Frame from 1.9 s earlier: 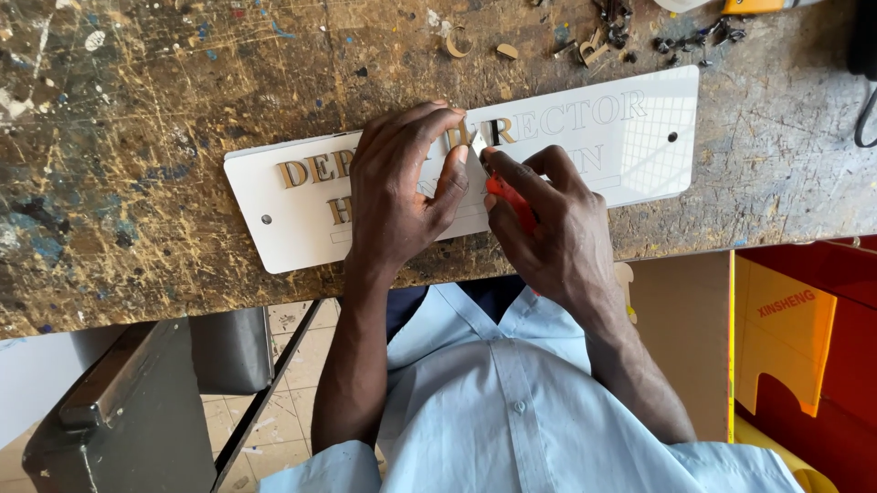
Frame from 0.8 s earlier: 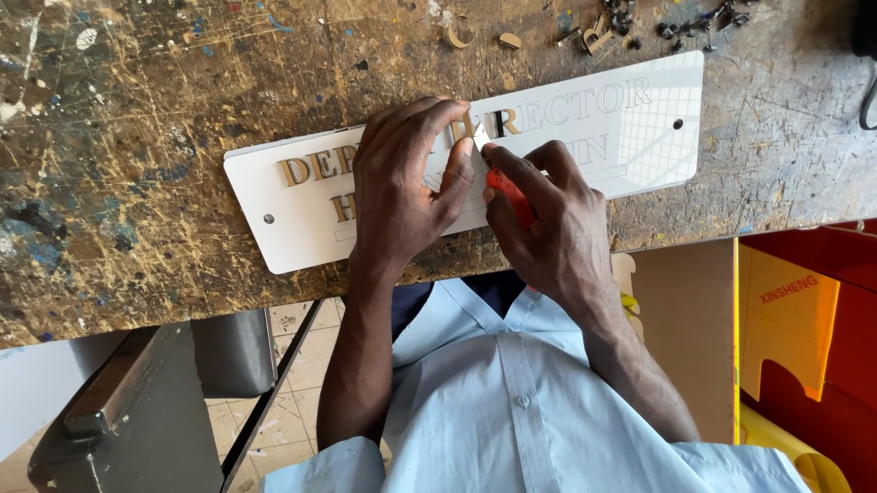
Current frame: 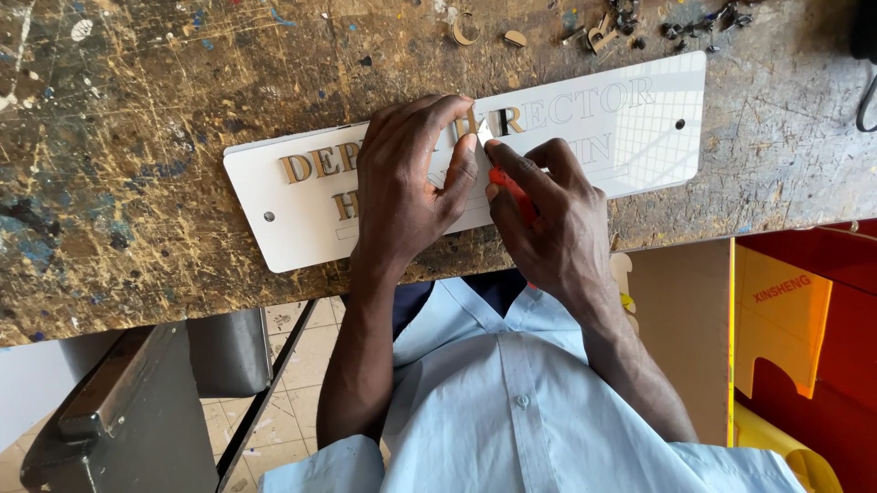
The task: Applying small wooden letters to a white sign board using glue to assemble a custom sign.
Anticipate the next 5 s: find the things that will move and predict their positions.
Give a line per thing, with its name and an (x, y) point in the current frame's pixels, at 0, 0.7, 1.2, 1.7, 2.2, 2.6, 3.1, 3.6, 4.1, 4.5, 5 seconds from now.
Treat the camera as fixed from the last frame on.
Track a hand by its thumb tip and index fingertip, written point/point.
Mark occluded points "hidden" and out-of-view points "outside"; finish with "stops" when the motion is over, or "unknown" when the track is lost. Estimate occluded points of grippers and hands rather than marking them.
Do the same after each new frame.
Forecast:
red utility knife: (510, 189) (511, 189) (510, 188) (516, 190) (779, 99) (803, 116) stops
white glue bottle: outside outside outside outside outside outside (700, 39) (606, 147) (593, 148) stops
right hand: (503, 189)/(490, 147) (505, 190)/(492, 148) (502, 191)/(491, 148) (504, 190)/(508, 145) (768, 90)/(830, 57) (774, 20)/outside (656, 60)/outside (573, 161)/(615, 128) (556, 156)/(594, 127) stops

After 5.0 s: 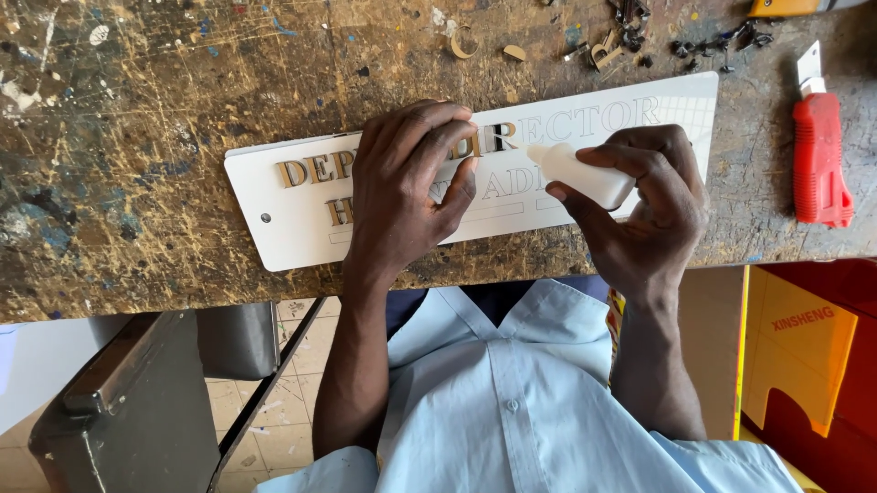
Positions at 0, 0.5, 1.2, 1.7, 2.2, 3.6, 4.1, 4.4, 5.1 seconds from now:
white glue bottle: (585, 174) (584, 174) (615, 182) (586, 186) (587, 192) (621, 147) stops
right hand: (547, 179)/(585, 156) (546, 178)/(584, 157) (589, 195)/(627, 170) (551, 191)/(587, 169) (550, 195)/(585, 176) (590, 158)/(633, 115) stops

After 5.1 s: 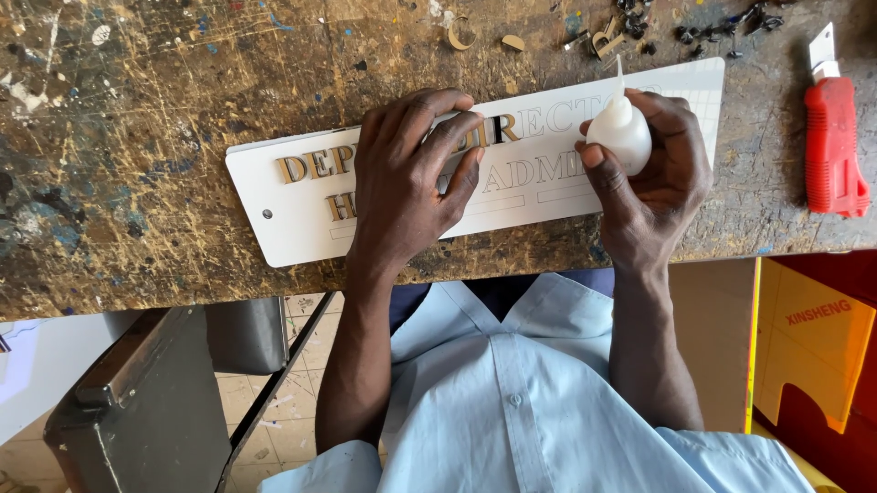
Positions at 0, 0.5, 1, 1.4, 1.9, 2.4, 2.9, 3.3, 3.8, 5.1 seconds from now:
white glue bottle: (618, 134) (618, 133) (619, 133) (620, 132) (620, 131) (649, 97) (667, 21) outside outside outside
right hand: (589, 149)/(631, 99) (588, 147)/(631, 99) (592, 147)/(631, 99) (590, 147)/(633, 98) (590, 147)/(633, 98) (622, 116)/(668, 75) (641, 40)/outside outside/(751, 18) (779, 6)/outside (503, 152)/(483, 136)

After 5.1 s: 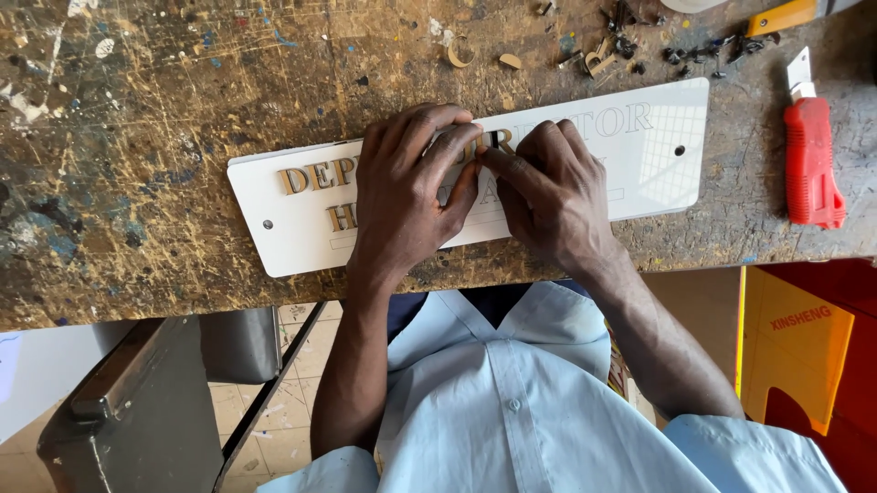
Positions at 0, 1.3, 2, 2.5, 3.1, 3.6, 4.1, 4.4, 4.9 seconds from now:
small wooden letter E: hidden hidden hidden hidden hidden hidden outside outside (554, 99)
left hand: (470, 158)/(477, 128) (469, 160)/(482, 138) (480, 164)/(483, 132) (475, 170)/(492, 145) (470, 165)/(492, 144) (477, 164)/(481, 133) (482, 167)/(492, 142) (490, 137)/(491, 106) (477, 166)/(485, 120)
right hand: (499, 164)/(480, 148) (522, 158)/(504, 150) (539, 159)/(517, 149) (532, 166)/(511, 149) (585, 144)/(566, 125) (599, 137)/(585, 126) (566, 108)/(554, 91) outside (557, 94)/(550, 62)

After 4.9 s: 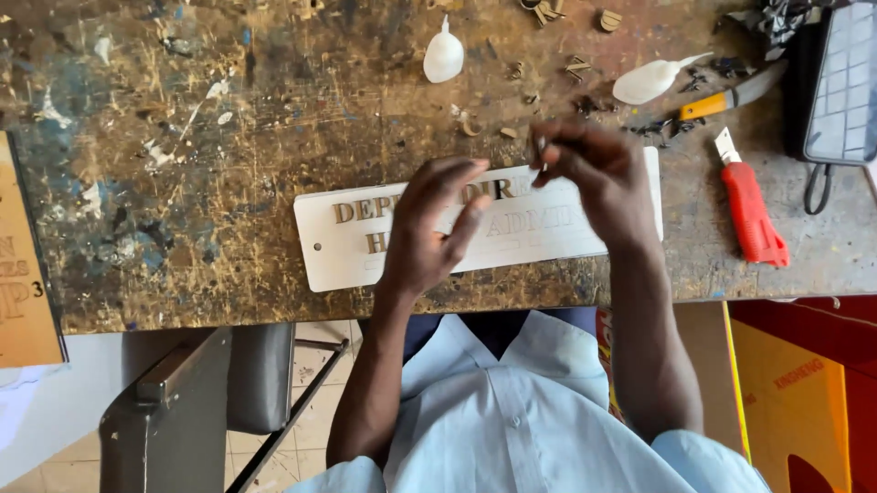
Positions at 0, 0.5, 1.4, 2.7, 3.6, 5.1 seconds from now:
white glue bottle: (647, 81) (647, 81) (647, 81) (625, 185) (616, 186) (612, 191)
small wooden letter E: (537, 155) (535, 194) (501, 204) (484, 177) (467, 165) (477, 166)
left hand: (483, 198)/(488, 165) (530, 213)/(538, 185) (497, 218)/(497, 195) (482, 198)/(474, 172) (463, 189)/(454, 163) (475, 186)/(467, 159)
right hand: (539, 152)/(534, 133) (543, 196)/(533, 180) (584, 188)/(580, 167) (613, 189)/(626, 174) (605, 191)/(617, 174) (598, 195)/(609, 181)

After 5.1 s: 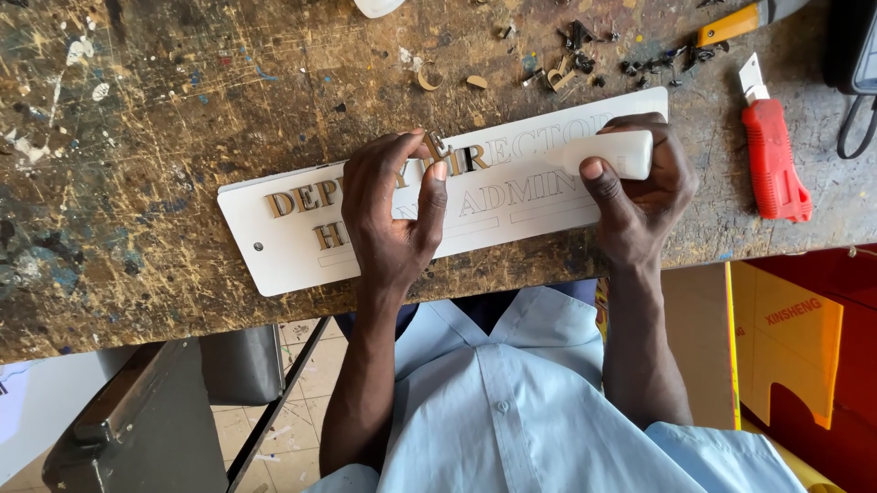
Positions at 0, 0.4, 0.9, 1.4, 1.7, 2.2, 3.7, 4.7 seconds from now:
white glue bottle: (610, 155) (610, 154) (625, 156) (626, 154) (628, 156) (622, 152) (615, 148) outside
small wooden letter E: (436, 145) (437, 147) (438, 146) (441, 145) (440, 146) (439, 146) (475, 160) (499, 154)
left hand: (437, 169)/(423, 134) (437, 166)/(425, 132) (438, 167)/(427, 130) (439, 165)/(429, 128) (441, 167)/(428, 129) (440, 166)/(427, 129) (472, 178)/(468, 147) (488, 172)/(483, 145)
right hand: (593, 166)/(606, 142) (591, 167)/(606, 141) (612, 161)/(624, 137) (608, 158)/(622, 138) (611, 160)/(624, 136) (606, 161)/(624, 133) (594, 157)/(619, 133) (638, 8)/outside

